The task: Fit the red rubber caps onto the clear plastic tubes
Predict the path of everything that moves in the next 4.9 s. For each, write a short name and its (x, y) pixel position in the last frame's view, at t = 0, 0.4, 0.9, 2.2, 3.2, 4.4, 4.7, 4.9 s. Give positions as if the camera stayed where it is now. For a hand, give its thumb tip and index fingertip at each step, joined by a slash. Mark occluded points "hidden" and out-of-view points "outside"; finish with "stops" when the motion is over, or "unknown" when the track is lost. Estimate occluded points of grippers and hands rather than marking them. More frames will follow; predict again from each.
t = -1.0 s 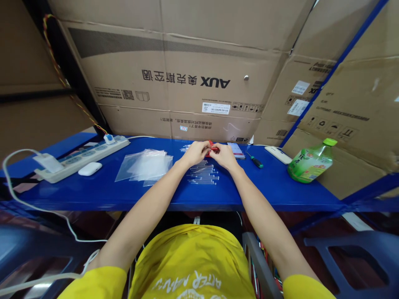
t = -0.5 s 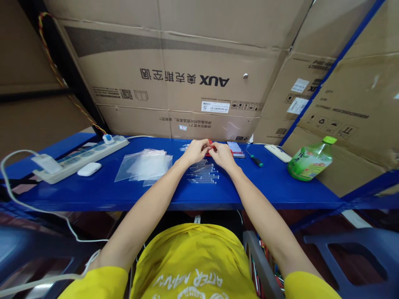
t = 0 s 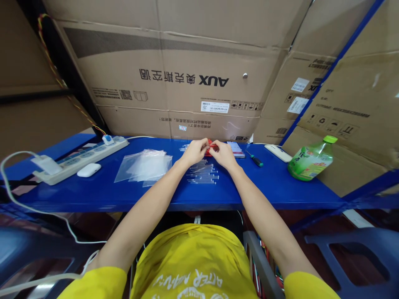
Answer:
left hand: (207, 148)/(208, 150) (208, 150)/(209, 151) (208, 149)/(208, 151) (207, 149)/(208, 151) (208, 148)/(208, 151) (208, 149)/(208, 152) (208, 147)/(207, 151) (212, 142)/(208, 151)
right hand: (210, 149)/(209, 148) (210, 151)/(210, 151) (211, 149)/(211, 150) (210, 150)/(210, 152) (209, 149)/(210, 149) (212, 150)/(212, 150) (211, 146)/(210, 151) (213, 140)/(216, 149)

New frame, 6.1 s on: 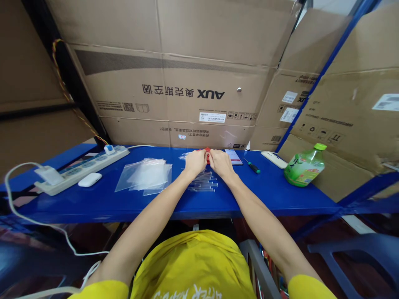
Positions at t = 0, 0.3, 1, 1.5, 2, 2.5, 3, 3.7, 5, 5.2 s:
left hand: (207, 153)/(205, 157) (210, 150)/(208, 156) (207, 155)/(204, 158) (201, 166)/(201, 165) (197, 154)/(199, 154) (201, 152)/(201, 152) (205, 156)/(205, 160) (206, 157)/(205, 163) (208, 158)/(209, 161) (208, 157)/(208, 160)
right hand: (210, 155)/(209, 157) (212, 147)/(214, 155) (218, 155)/(218, 154) (217, 160)/(220, 159) (207, 160)/(208, 159) (213, 152)/(212, 151) (208, 157)/(209, 154) (208, 158)/(208, 159) (209, 158)/(211, 158) (210, 157)/(211, 157)

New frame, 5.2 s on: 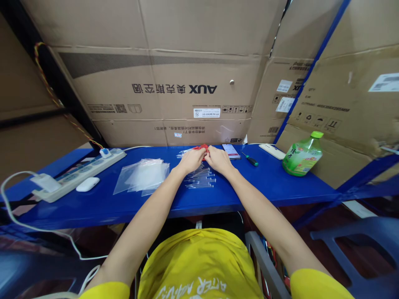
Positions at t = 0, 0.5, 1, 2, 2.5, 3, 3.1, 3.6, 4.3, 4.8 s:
clear plastic tube: hidden hidden hidden (222, 150) (204, 147) (205, 137) hidden hidden hidden hidden
left hand: (205, 154)/(205, 157) (204, 148)/(205, 151) (208, 148)/(209, 143) (213, 153)/(207, 162) (210, 141)/(202, 153) (195, 133)/(192, 146) (201, 138)/(195, 151) (201, 144)/(193, 155) (203, 146)/(198, 157) (205, 146)/(197, 158)
right hand: (207, 154)/(208, 153) (209, 148)/(208, 146) (209, 150)/(212, 159) (231, 142)/(231, 142) unknown

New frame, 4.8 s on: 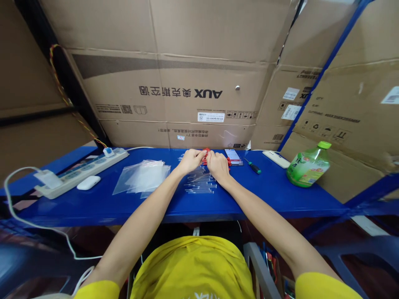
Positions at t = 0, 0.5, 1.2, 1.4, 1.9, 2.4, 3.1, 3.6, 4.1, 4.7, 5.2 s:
left hand: (207, 151)/(199, 162) (207, 150)/(199, 162) (209, 149)/(199, 160) (204, 144)/(195, 156) (200, 145)/(193, 156) (203, 158)/(204, 158) (208, 159)/(209, 164) (211, 163)/(206, 165) (204, 157)/(206, 160) stops
right hand: (209, 153)/(210, 157) (210, 153)/(210, 157) (211, 152)/(208, 157) (215, 151)/(213, 156) (212, 152)/(211, 145) (205, 158)/(207, 158) (208, 155)/(212, 160) (208, 159)/(213, 163) (209, 153)/(213, 153) (206, 160)/(211, 163) (206, 160)/(212, 163)

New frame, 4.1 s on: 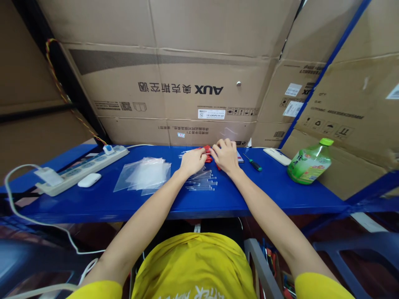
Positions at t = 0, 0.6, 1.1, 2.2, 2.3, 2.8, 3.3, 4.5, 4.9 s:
clear plastic tube: hidden hidden hidden (205, 153) (205, 153) (203, 140) hidden hidden hidden
left hand: (204, 154)/(206, 157) (204, 157)/(202, 156) (202, 155)/(203, 157) (202, 152)/(205, 152) (203, 152)/(205, 151) (191, 147)/(194, 146) (205, 156)/(205, 156) (203, 152)/(202, 154) (203, 159)/(203, 160)
right hand: (210, 151)/(213, 150) (206, 158)/(211, 160) (206, 158)/(212, 161) (208, 156)/(214, 160) (208, 156)/(214, 160) (219, 150)/(221, 155) (215, 151)/(213, 143) (210, 155)/(209, 155) (210, 158)/(212, 155)

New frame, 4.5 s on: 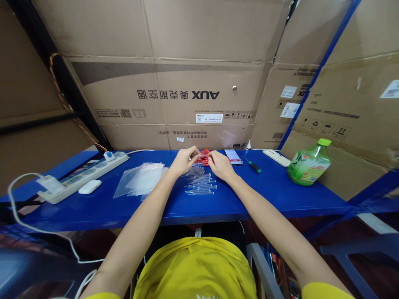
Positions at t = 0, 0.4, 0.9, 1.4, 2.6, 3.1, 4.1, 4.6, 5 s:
red rubber cap: hidden (205, 162) (201, 173) (199, 173) (200, 177) (200, 173) hidden hidden hidden
left hand: (201, 156)/(200, 158) (201, 162)/(201, 164) (199, 175)/(197, 179) (197, 175)/(197, 178) (198, 180)/(197, 183) (195, 174)/(194, 184) (199, 160)/(201, 160) (199, 151)/(201, 151) (199, 151)/(199, 151)
right hand: (209, 158)/(208, 159) (209, 161)/(210, 159) (202, 175)/(204, 173) (199, 176)/(198, 171) (203, 179)/(199, 180) (199, 178)/(196, 170) (204, 157)/(204, 159) (204, 150)/(203, 151) (203, 149)/(201, 150)

